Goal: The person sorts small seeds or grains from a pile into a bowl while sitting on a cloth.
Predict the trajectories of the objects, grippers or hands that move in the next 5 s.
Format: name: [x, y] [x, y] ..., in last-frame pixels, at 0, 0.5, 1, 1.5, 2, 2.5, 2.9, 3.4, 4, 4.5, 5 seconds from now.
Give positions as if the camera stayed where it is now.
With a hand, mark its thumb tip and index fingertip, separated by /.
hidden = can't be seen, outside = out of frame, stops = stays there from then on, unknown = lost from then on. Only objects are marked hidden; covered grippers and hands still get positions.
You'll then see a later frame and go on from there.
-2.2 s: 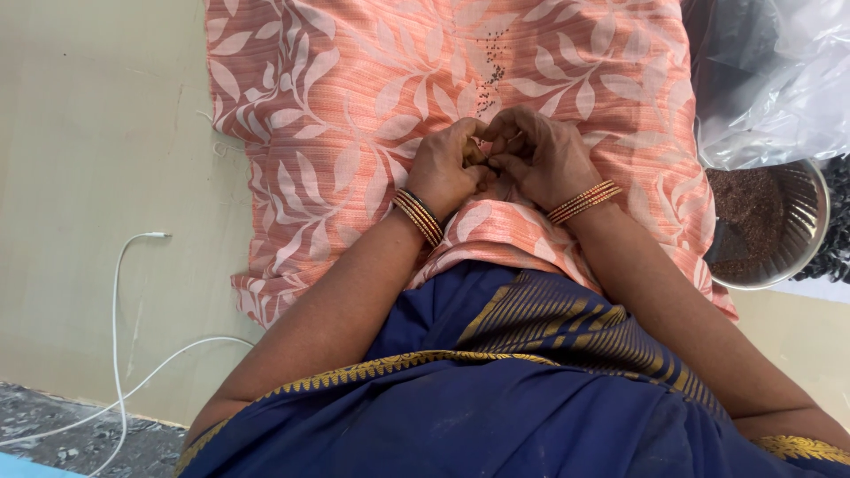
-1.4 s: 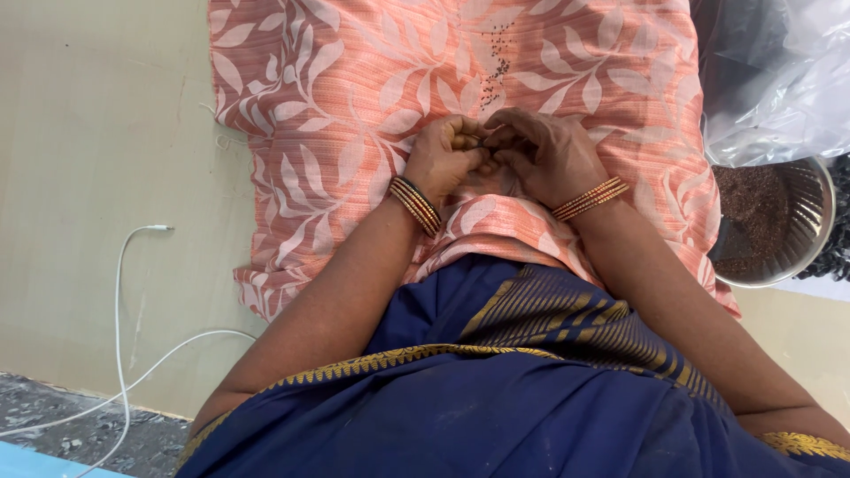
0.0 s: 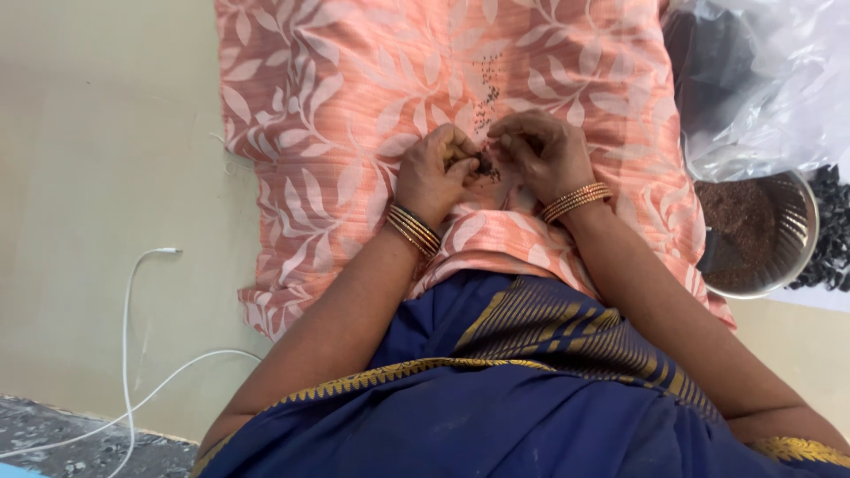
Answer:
small black plastic square: [485, 165] [480, 162] [480, 166] [479, 163] [470, 160] [476, 162] [475, 162] [471, 165] [479, 167] [468, 169] [473, 173]
left hand: [474, 161]/[472, 150] [467, 155]/[468, 147] [468, 145]/[470, 142] [468, 156]/[474, 151] [455, 143]/[455, 139] [469, 159]/[474, 147] [467, 164]/[476, 159] [462, 168]/[471, 162] [471, 170]/[482, 166] stops
right hand: [503, 139]/[497, 131] [490, 161]/[488, 149] [491, 158]/[488, 150] [492, 156]/[491, 149] [491, 158]/[494, 150] [491, 155]/[500, 150] [580, 134]/[580, 138] [710, 203]/[724, 201] [742, 163]/[743, 167] [477, 176]/[476, 171] [492, 170]/[485, 164]

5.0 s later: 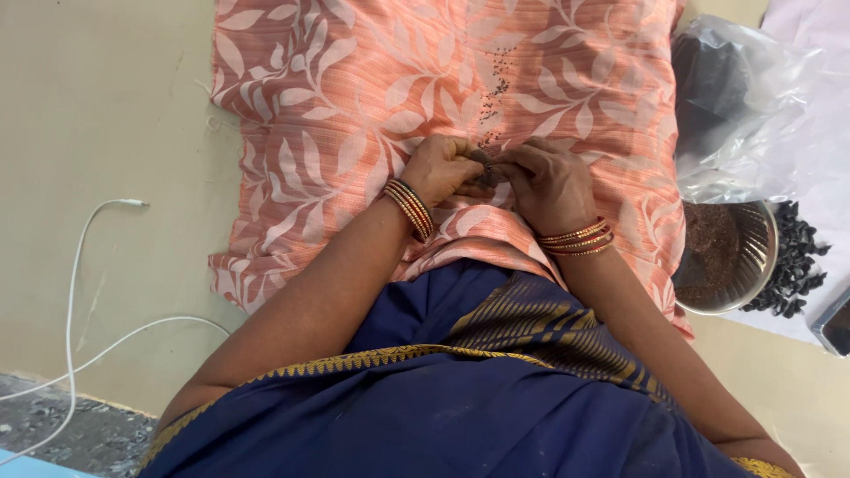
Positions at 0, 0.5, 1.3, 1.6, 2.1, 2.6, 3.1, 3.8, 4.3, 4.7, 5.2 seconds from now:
small black plastic square: [483, 167] [483, 168] [493, 156] [491, 157] [496, 167] [498, 166] [501, 162] [485, 152] [495, 157] [497, 151] [500, 161]
left hand: [482, 167]/[489, 164] [476, 166]/[485, 166] [479, 174]/[491, 153] [486, 165]/[486, 158] [487, 171]/[494, 163] [496, 171]/[505, 157] [500, 167]/[505, 160] [480, 154]/[478, 154] [491, 164]/[499, 149] [498, 153]/[495, 149] [498, 160]/[498, 157]
right hand: [507, 166]/[501, 159] [516, 177]/[512, 162] [513, 161]/[518, 148] [509, 166]/[513, 154] [502, 172]/[522, 148] [504, 166]/[518, 141] [498, 163]/[517, 142] [495, 175]/[493, 159] [500, 168]/[498, 166] [504, 155]/[491, 178] [508, 156]/[506, 174]

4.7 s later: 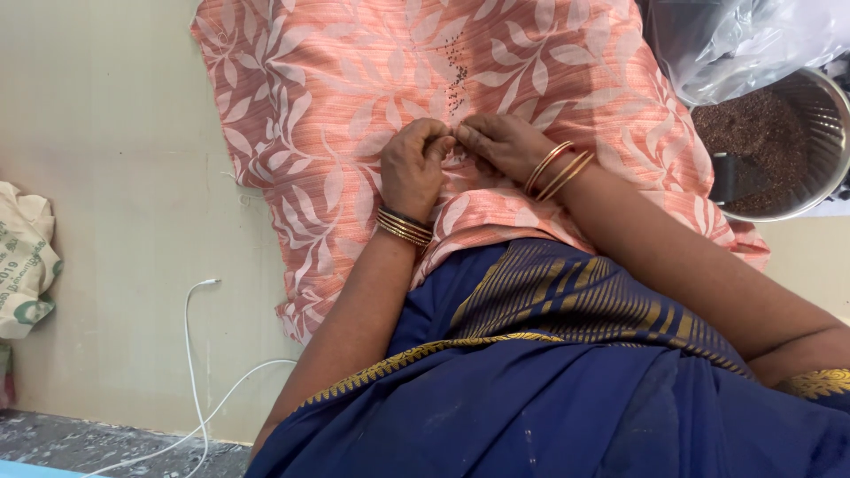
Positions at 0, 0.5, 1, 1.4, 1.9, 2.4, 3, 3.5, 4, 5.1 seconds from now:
small black plastic square: [450, 134] [456, 142] [444, 143] [446, 144] [447, 146] [438, 143] [436, 146] [438, 145] [438, 155] outside
left hand: [450, 136]/[444, 134] [454, 142]/[451, 139] [441, 140]/[441, 141] [447, 134]/[447, 136] [444, 136]/[440, 136] [437, 132]/[435, 135] [432, 126]/[433, 135] [431, 123]/[434, 130] [433, 136]/[435, 144] [409, 134]/[423, 143]
right hand: [458, 135]/[460, 160] [462, 134]/[467, 151] [447, 163]/[457, 152] [458, 147]/[458, 168] [443, 151]/[447, 156] [441, 170]/[455, 149] [441, 162]/[453, 145] [440, 146]/[454, 146] [439, 151]/[444, 168] outside

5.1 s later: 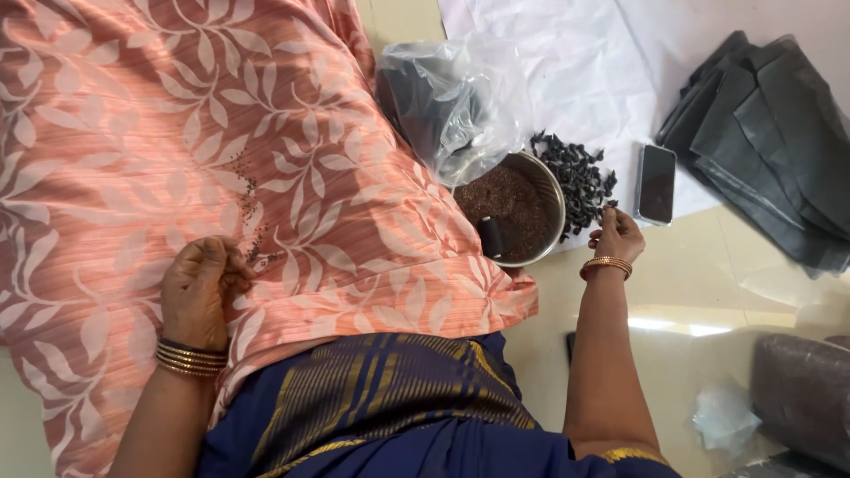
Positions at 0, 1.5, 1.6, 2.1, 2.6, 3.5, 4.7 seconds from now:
stack of black plastic squares: hidden hidden hidden hidden hidden [383, 119] [273, 149]
clear plastic bag of black squares: [452, 106] [442, 94] [443, 90] [458, 91] [489, 88] [474, 101] [474, 101]
left hand: [211, 241]/[230, 247] [203, 233]/[233, 236] [195, 237]/[228, 240] [130, 239]/[200, 225] [143, 236]/[209, 225] [137, 231]/[209, 215] [163, 216]/[228, 210]
right hand: [609, 207]/[605, 208] [467, 145]/[460, 130] [465, 131]/[461, 109] [398, 82]/[412, 62] [505, 104]/[514, 117] [376, 137]/[375, 123] [292, 140]/[290, 130]

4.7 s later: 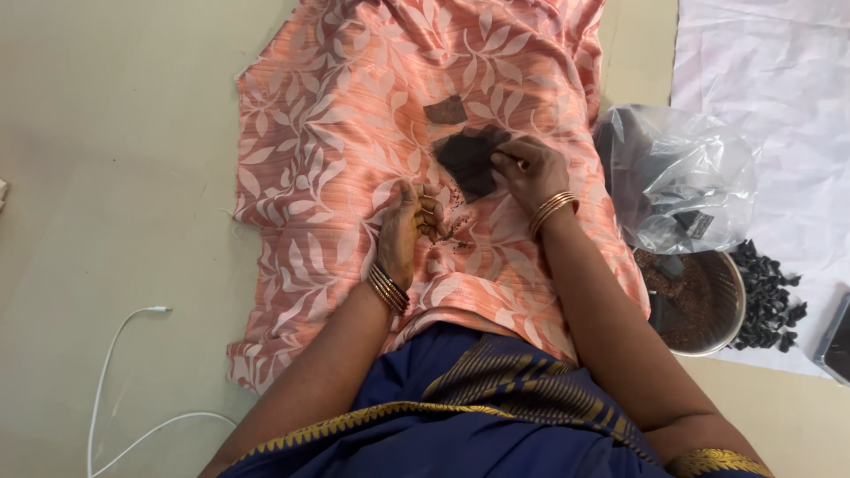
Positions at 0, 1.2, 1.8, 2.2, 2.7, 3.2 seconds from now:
small black plastic square: hidden [444, 191] [443, 221] [451, 215] [454, 214] [446, 222]
left hand: [400, 180]/[435, 193] [426, 183]/[447, 193] [438, 203]/[446, 197] [451, 208]/[451, 202] [462, 221]/[456, 211] [452, 216]/[453, 213]
right hand: [495, 158]/[498, 149] [449, 186]/[444, 179] [454, 214]/[453, 206] [465, 199]/[466, 202] [588, 198]/[586, 195] [681, 280]/[707, 291]

